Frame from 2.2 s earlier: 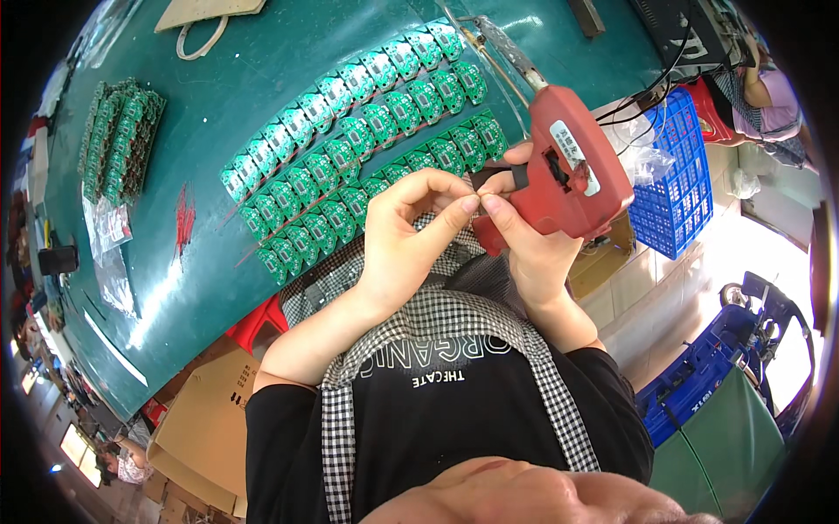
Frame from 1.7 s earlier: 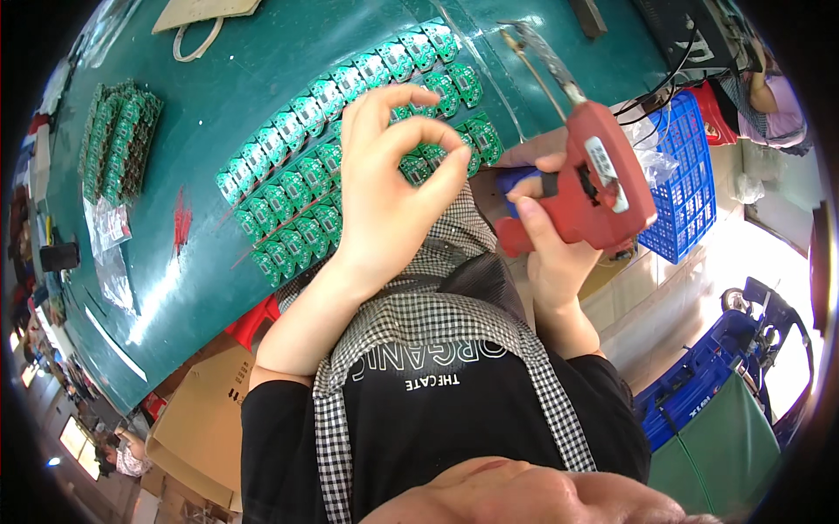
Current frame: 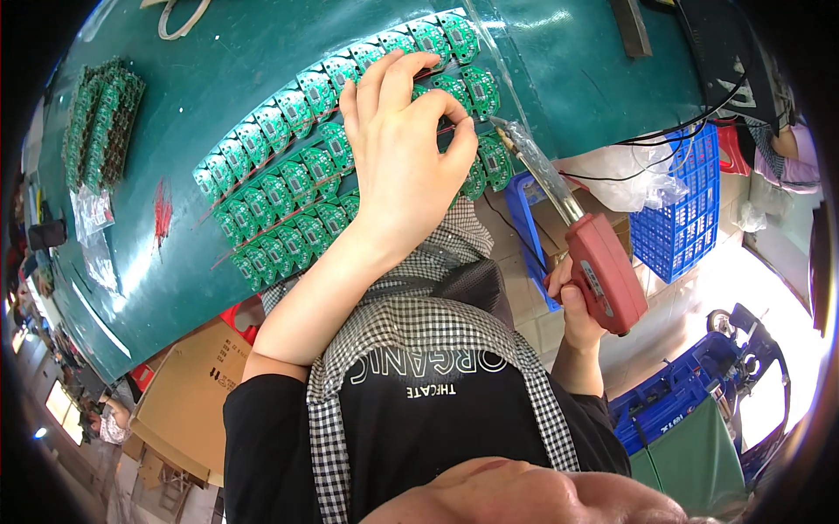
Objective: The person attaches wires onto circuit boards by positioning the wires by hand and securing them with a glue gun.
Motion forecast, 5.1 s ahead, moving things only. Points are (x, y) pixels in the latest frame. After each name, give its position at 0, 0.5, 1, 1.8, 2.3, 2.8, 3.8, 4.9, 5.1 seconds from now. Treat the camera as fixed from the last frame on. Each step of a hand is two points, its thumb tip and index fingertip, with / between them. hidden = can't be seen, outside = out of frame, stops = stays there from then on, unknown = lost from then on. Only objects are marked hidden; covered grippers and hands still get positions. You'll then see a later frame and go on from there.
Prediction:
red soldering gun: (603, 269) (613, 261) (616, 265) (676, 36) (625, 223) (595, 206) (638, 216) (576, 239) (560, 262)
right hand: (552, 292)/(577, 234) (575, 287)/(580, 234) (577, 291)/(584, 234) (641, 42)/(664, 20) (570, 238)/(600, 177) (547, 215)/(581, 158) (595, 221)/(605, 173) (520, 259)/(550, 193) (503, 284)/(542, 211)

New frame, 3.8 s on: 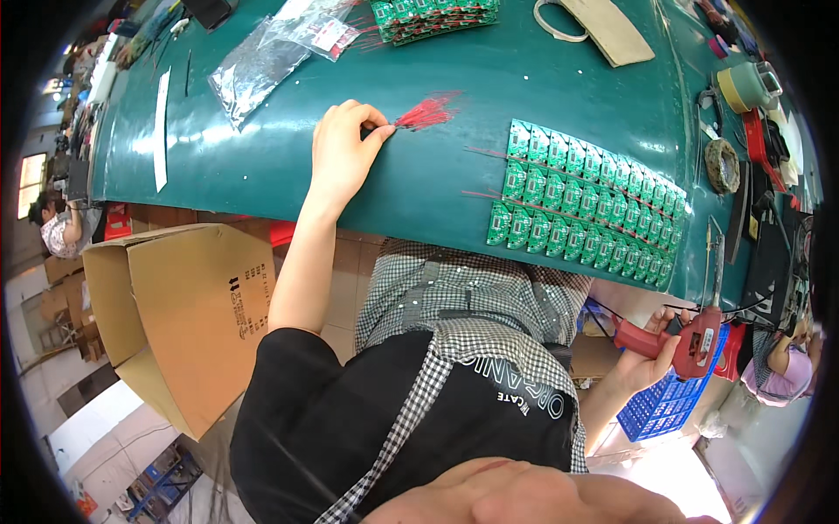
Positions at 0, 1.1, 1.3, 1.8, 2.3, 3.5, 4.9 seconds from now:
red soldering gun: (695, 343) (672, 338) (664, 346) (633, 323) (651, 293) (643, 295) (602, 365)
thin red wire: (395, 126) (384, 130) (411, 139) hidden hidden hidden (499, 244)
left hand: (388, 128)/(378, 123) (380, 141)/(382, 137) (406, 147)/(407, 142) (477, 234)/(486, 222) (488, 251)/(495, 242) (483, 244)/(497, 231) (470, 252)/(492, 238)
right hand: (675, 337)/(685, 315) (643, 337)/(665, 310) (633, 346)/(661, 317) (584, 319)/(599, 290) (630, 296)/(645, 263) (614, 297)/(620, 266) (554, 375)/(581, 333)

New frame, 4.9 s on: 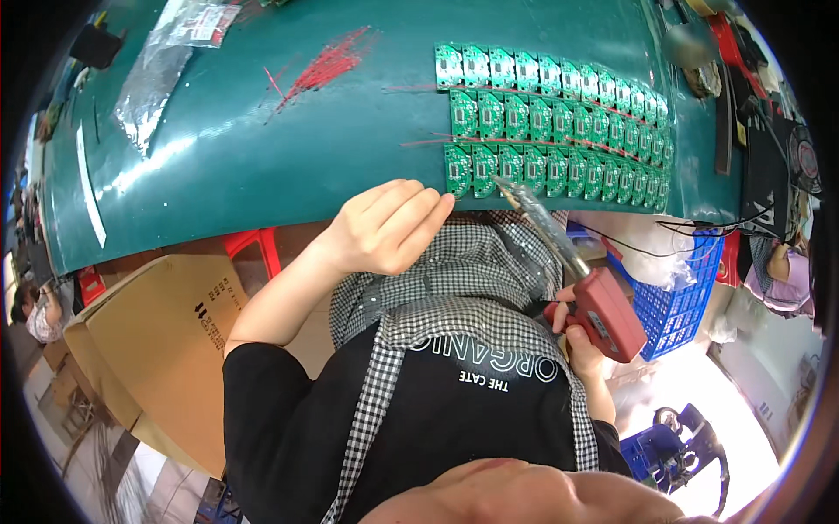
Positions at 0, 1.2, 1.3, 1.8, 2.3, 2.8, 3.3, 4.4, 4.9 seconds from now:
red soldering gun: (607, 312) (592, 315) (592, 316) (588, 318) (594, 319) (585, 315) (604, 314) (615, 305) (610, 313)
thin red wire: (455, 198) (451, 200) (451, 200) (452, 200) (450, 200) (449, 199) (455, 197) (424, 193) hidden
thin red wire: (273, 81) (273, 81) (273, 81) (273, 81) (273, 81) (273, 81) (273, 81) (275, 63) (461, 195)
left hand: (424, 215)/(444, 193) (418, 216)/(437, 197) (418, 215)/(437, 198) (418, 216)/(439, 197) (417, 215)/(436, 198) (423, 211)/(434, 199) (425, 210)/(438, 199) (270, 67)/(267, 66) (424, 197)/(437, 187)
right hand: (555, 332)/(577, 278) (541, 339)/(546, 299) (537, 337)/(548, 299) (541, 340)/(558, 293) (545, 336)/(552, 295) (537, 341)/(555, 289) (559, 330)/(569, 284) (579, 327)/(587, 279) (570, 336)/(581, 282)

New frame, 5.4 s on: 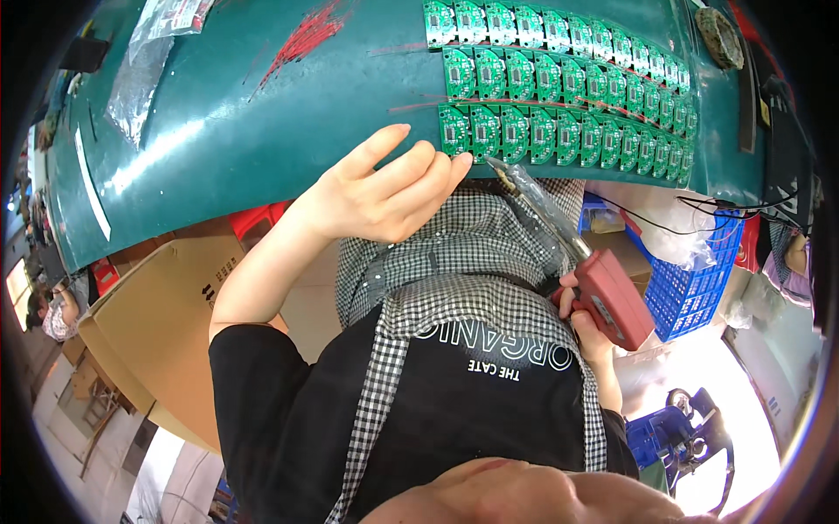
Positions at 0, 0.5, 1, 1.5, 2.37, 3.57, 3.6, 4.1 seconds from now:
red soldering gun: (612, 297) (610, 299) (606, 299) (611, 301) (613, 301) (635, 298) (635, 300) (617, 304)
right hand: (558, 307)/(566, 278) (556, 313)/(566, 272) (555, 309)/(572, 272) (556, 306)/(565, 275) (557, 317)/(575, 270) (589, 319)/(600, 260) (588, 321)/(601, 262) (563, 305)/(570, 283)

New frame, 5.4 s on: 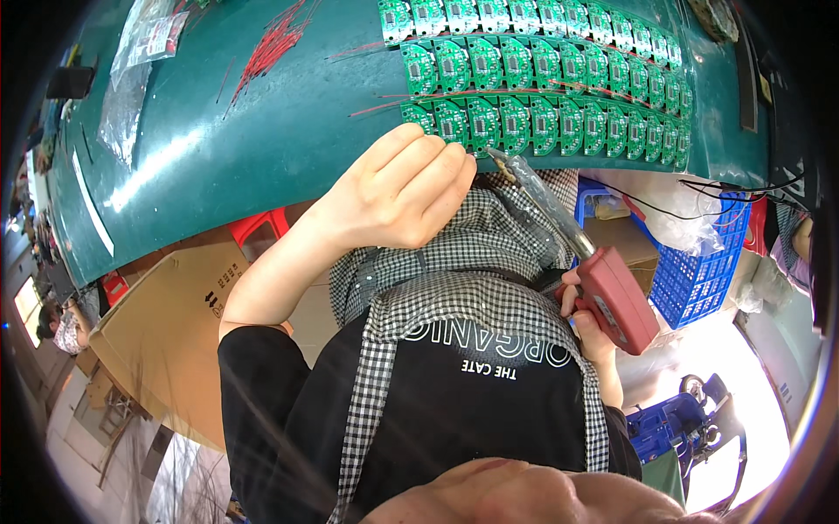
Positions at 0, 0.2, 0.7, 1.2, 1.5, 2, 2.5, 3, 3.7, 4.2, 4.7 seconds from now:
red soldering gun: (616, 297) (616, 298) (616, 298) (616, 297) (610, 298) (609, 300) (658, 299) hidden (645, 214) (629, 219) (663, 248)
left hand: (447, 176)/(464, 157) (444, 179)/(464, 155) (443, 177)/(464, 151) (444, 175)/(464, 155) (444, 177)/(464, 157) (444, 175)/(461, 158) (445, 173)/(459, 160) (387, 141)/(382, 126) (246, 81)/(243, 84) (224, 85)/(224, 80) (222, 87)/(223, 68)
right hand: (562, 308)/(573, 270) (560, 308)/(576, 267) (560, 309)/(574, 263) (560, 307)/(570, 273) (558, 315)/(578, 266) (554, 313)/(575, 262) (610, 309)/(636, 250) unknown

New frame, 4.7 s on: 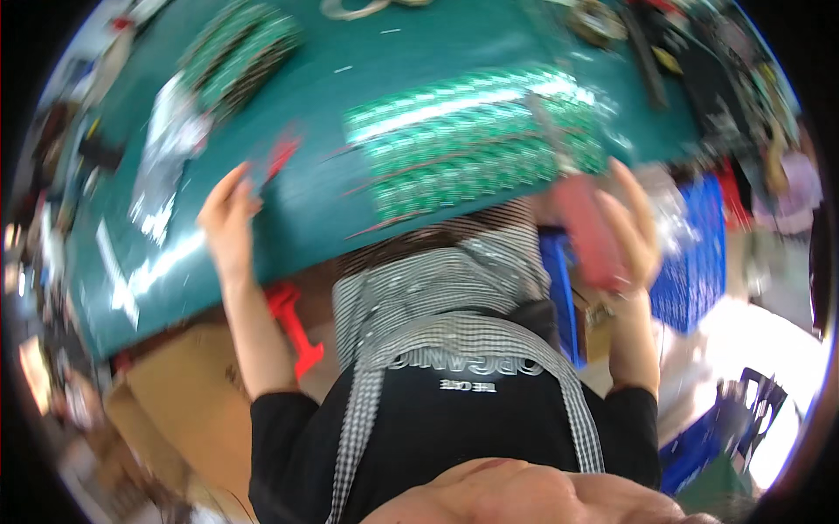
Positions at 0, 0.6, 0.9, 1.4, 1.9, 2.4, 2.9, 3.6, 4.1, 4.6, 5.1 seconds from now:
red soldering gun: (589, 233) (610, 250) (610, 257) (598, 298) (589, 303) (591, 308) (589, 309) (590, 309) (582, 309) (593, 302) (603, 293)
thin red wire: hidden (266, 201) (266, 209) (434, 213) (448, 208) (450, 209) (448, 207) (449, 207) (448, 209) hidden hidden
left hand: (244, 182)/(244, 167) (251, 193)/(245, 169) (259, 214)/(258, 195) (414, 231)/(419, 216) (433, 221)/(434, 216) (435, 223)/(437, 217) (435, 221)/(435, 215) (432, 225)/(435, 213) (433, 223)/(435, 215) (430, 225)/(438, 213) (284, 193)/(284, 184)
right hand: (581, 229)/(596, 188) (573, 262)/(611, 206) (570, 273)/(604, 214) (557, 317)/(569, 269) (548, 326)/(556, 292) (542, 327)/(547, 306) (541, 328)/(551, 294) (542, 336)/(562, 279) (544, 330)/(553, 290) (548, 333)/(562, 278) (570, 315)/(573, 279)

